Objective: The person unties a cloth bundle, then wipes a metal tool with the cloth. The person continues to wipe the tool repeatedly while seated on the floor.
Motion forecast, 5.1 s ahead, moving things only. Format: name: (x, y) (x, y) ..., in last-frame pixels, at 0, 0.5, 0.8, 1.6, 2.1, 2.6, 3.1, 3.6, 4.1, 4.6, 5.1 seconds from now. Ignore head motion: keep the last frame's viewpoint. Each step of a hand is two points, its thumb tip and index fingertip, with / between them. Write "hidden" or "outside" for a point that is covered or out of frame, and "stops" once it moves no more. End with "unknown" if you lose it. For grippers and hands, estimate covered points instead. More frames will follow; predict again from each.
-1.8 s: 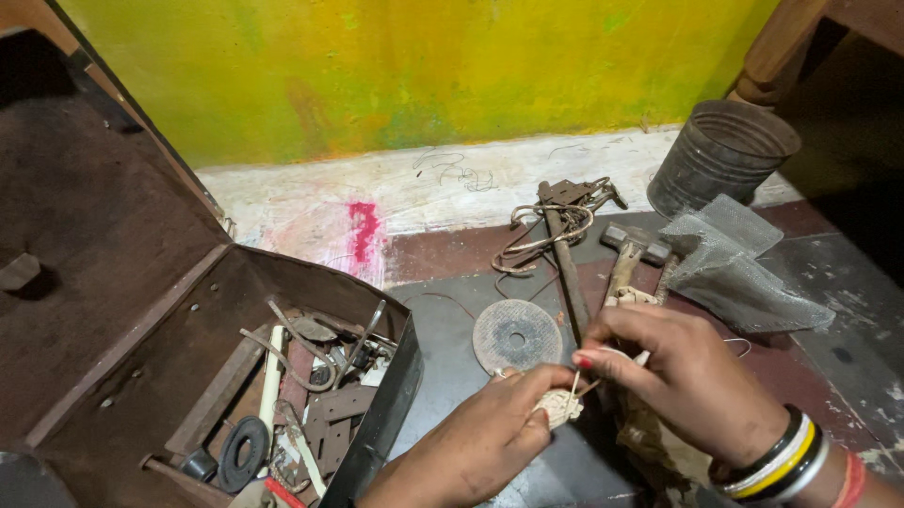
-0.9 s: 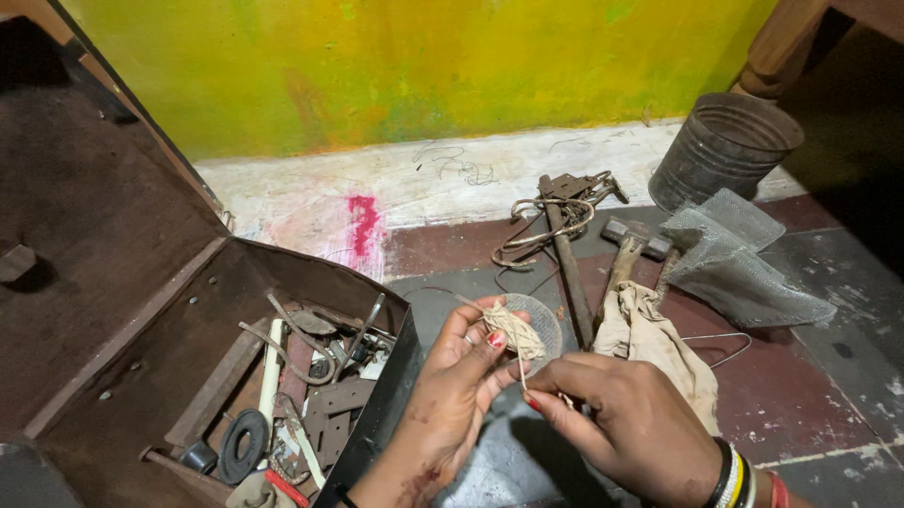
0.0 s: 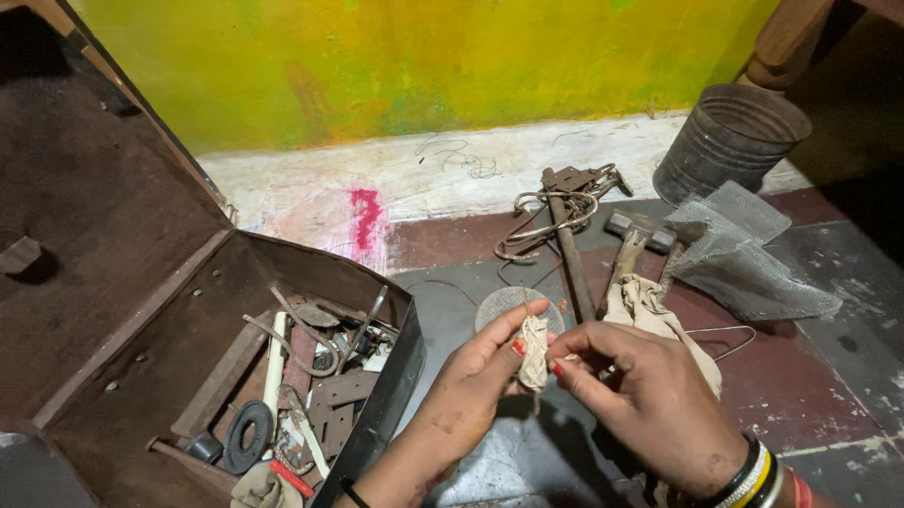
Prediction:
twine bundle wound on a stick: (533, 353) (531, 351) (495, 325) (541, 364) (540, 359) (540, 360) (545, 369) (536, 357) (534, 345) (537, 350) (547, 358)
left hand: (526, 343)/(546, 305) (527, 345)/(530, 325) (495, 322)/(489, 301) (542, 356)/(554, 314) (543, 371)/(547, 333) (548, 379)/(545, 333) (542, 374)/(547, 346) (534, 357)/(538, 331) (527, 348)/(531, 321) (531, 359)/(538, 325) (532, 359)/(544, 320)
right hand: (560, 365)/(554, 346) (568, 353)/(565, 335) (566, 402)/(549, 393) (576, 360)/(574, 343) (576, 356)/(576, 319) (573, 360)/(573, 325) (575, 361)/(565, 335) (563, 352)/(556, 336) (577, 338)/(565, 344) (572, 349)/(562, 350) (579, 337)/(557, 333)

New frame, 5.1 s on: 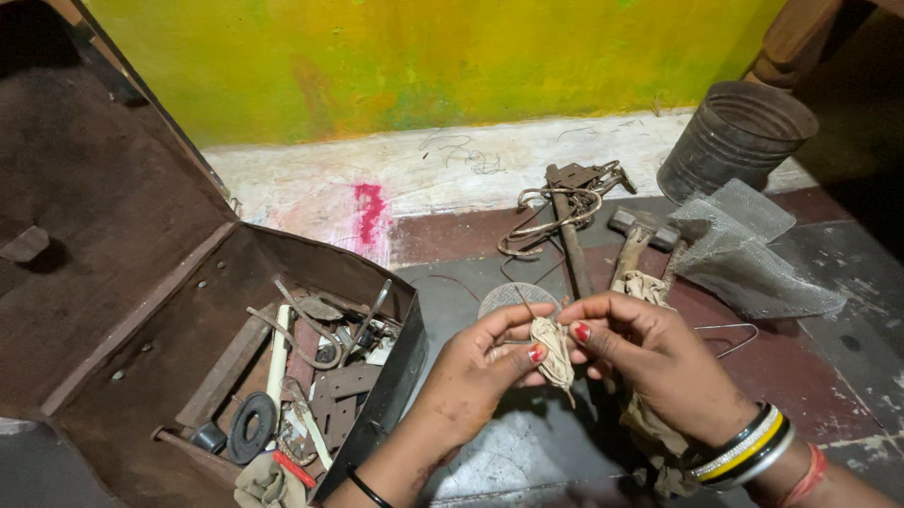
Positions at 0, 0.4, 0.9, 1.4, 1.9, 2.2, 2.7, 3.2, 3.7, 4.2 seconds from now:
twine bundle wound on a stick: (552, 351) (548, 349) (536, 336) (546, 345) (553, 343) (540, 341) (538, 343) (546, 348) (536, 336) (530, 345)
left hand: (538, 352)/(549, 313) (538, 351)/(550, 317) (532, 348)/(536, 307) (542, 353)/(543, 315) (542, 347)/(550, 307) (532, 347)/(538, 311) (534, 355)/(541, 316) (539, 357)/(548, 323) (526, 345)/(533, 306) (537, 355)/(535, 325)
right hand: (585, 331)/(562, 326) (577, 343)/(565, 337) (567, 348)/(554, 337) (571, 346)/(563, 344) (584, 327)/(563, 331) (563, 342)/(551, 330) (568, 350)/(569, 336) (575, 338)/(559, 327) (566, 357)/(551, 333) (556, 380)/(548, 341)

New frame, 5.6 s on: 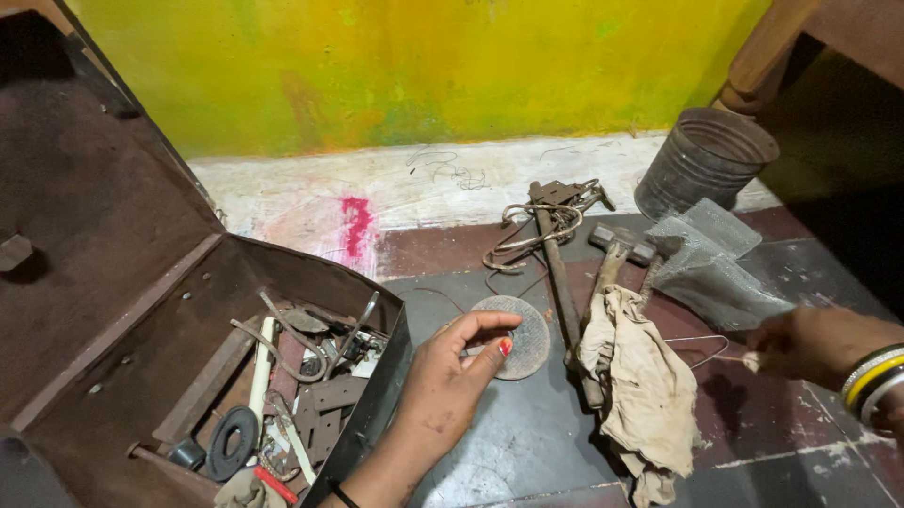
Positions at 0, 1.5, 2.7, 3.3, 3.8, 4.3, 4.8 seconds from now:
twine bundle wound on a stick: (753, 361) (711, 389) stops
beige cloth rag: (638, 384) (693, 247) (520, 305) stops
bent metal wire loop tool: (701, 349) hidden hidden hidden (582, 354) (516, 322) (503, 362)
long rusty rebar chisel: (651, 277) hidden (655, 316) (647, 289) (669, 371) stops
left hand: (510, 345)/(517, 323) (519, 328)/(513, 289) (529, 352)/(529, 315) (527, 358)/(528, 327) (516, 364)/(517, 328) (508, 329)/(520, 316) (492, 328)/(505, 312)
right hand: (760, 367)/(758, 346) (731, 274)/(744, 232) (659, 361)/(657, 350) (659, 313)/(648, 302) (588, 327)/(568, 318) (546, 362)/(530, 314) (626, 334)/(623, 311)

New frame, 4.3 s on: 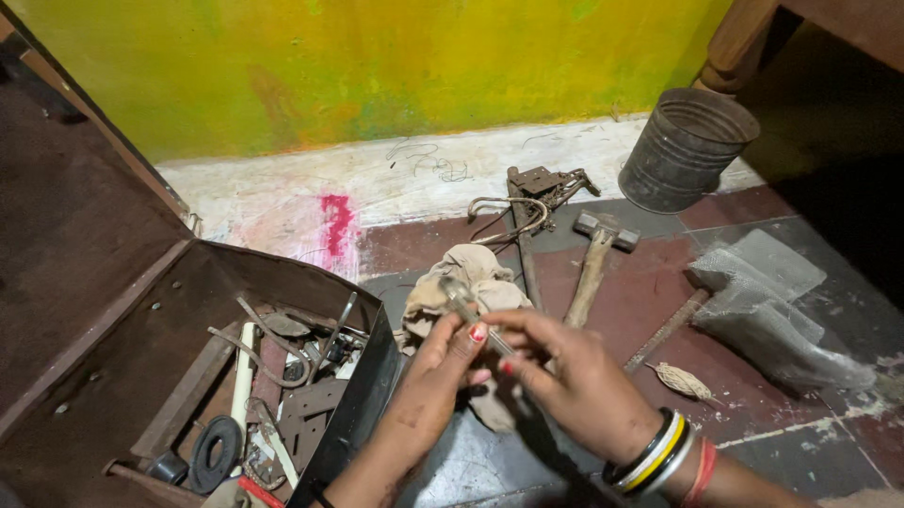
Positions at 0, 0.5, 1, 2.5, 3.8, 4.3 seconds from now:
bent metal wire loop tool: (477, 322) (469, 363) (448, 360) (458, 378) (437, 363) (442, 367)
folded wire mesh piece: (770, 310) (770, 310) (761, 301) (654, 228) (653, 250) (653, 250)
left hand: (471, 329)/(485, 314) (457, 328)/(471, 310) (432, 317)/(452, 300) (456, 323)/(466, 310) (446, 317)/(438, 290) (456, 329)/(441, 295)
right hand: (509, 361)/(492, 313) (594, 327)/(592, 303) (647, 339)/(664, 336) (622, 288)/(608, 259) (589, 334)/(587, 318) (575, 313)/(569, 296)

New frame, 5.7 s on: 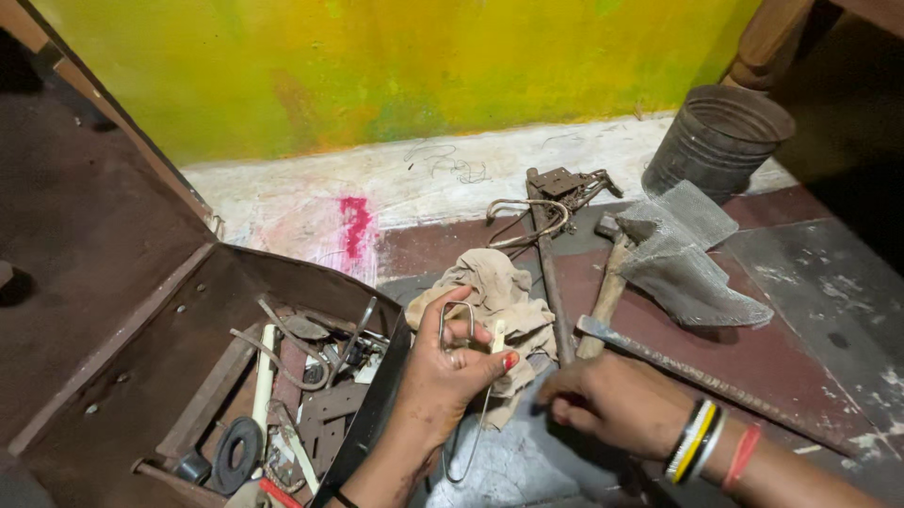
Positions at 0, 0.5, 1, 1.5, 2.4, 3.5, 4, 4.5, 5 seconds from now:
beige cloth rag: (492, 313) (492, 313) (492, 313) (492, 313) (544, 300) (597, 322) (601, 305) (603, 296) (554, 366)
bent metal wire loop tool: (469, 391) (454, 382) (448, 386) (446, 370) (468, 350) (501, 315) (503, 301) (496, 289) (501, 317)
rusty metal pipe: (551, 285) (549, 284) (557, 286) (529, 292) stops
left hand: (510, 361)/(471, 290) (482, 339)/(458, 297) (484, 346)/(455, 296) (460, 325)/(432, 285) (432, 303)/(451, 268) (441, 304)/(452, 288) (453, 312)/(462, 283) (457, 303)/(489, 308) (478, 306)/(510, 324)
right hand: (558, 413)/(533, 388) (565, 396)/(542, 362) (589, 396)/(589, 384) (511, 370)/(512, 274) (588, 304)/(590, 267) (589, 319)/(591, 257) (608, 273)/(598, 243) (610, 262)/(600, 228) (539, 341)/(524, 303)

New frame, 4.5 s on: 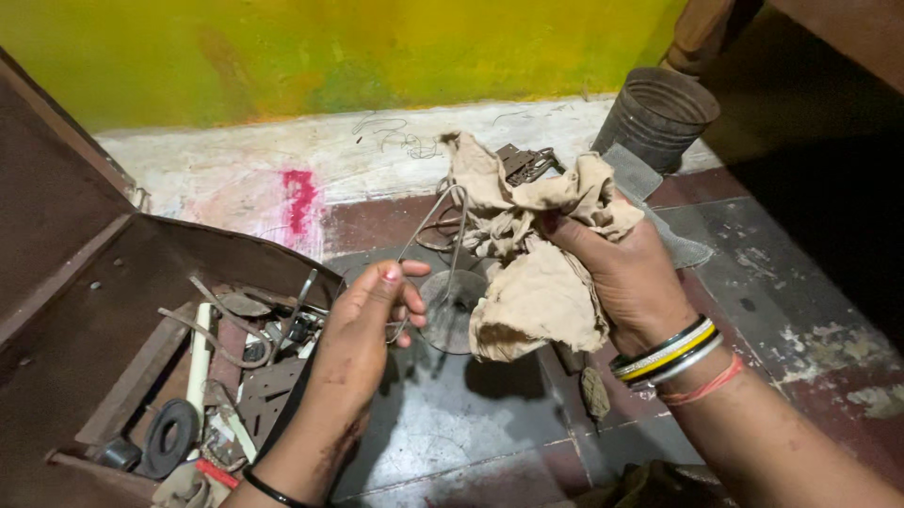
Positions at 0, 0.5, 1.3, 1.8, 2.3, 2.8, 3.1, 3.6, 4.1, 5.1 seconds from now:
beige cloth rag: (540, 261) (490, 332) (492, 296) (499, 337) (456, 368) (475, 338) (451, 330) (541, 304) (515, 340) (508, 291)
bent metal wire loop tool: (434, 254) (437, 282) (437, 262) (423, 253) (440, 288) (430, 332) (441, 330) (458, 327) (432, 329) (445, 311)
left hand: (392, 268)/(427, 275) (412, 270)/(447, 290) (416, 287)/(436, 301) (420, 276)/(434, 293) (415, 321)/(440, 339) (441, 346)/(447, 319) (422, 339)/(444, 316) (436, 325)/(441, 326) (389, 281)/(399, 342) (405, 290)/(424, 311)
right hand: (545, 224)/(536, 190) (475, 306)/(462, 268) (475, 281)/(462, 244) (476, 323)/(458, 280) (439, 325)/(433, 304) (468, 356)/(465, 302) (466, 342)/(437, 283) (547, 326)/(530, 261) (521, 350)/(509, 294) (530, 301)/(512, 258)

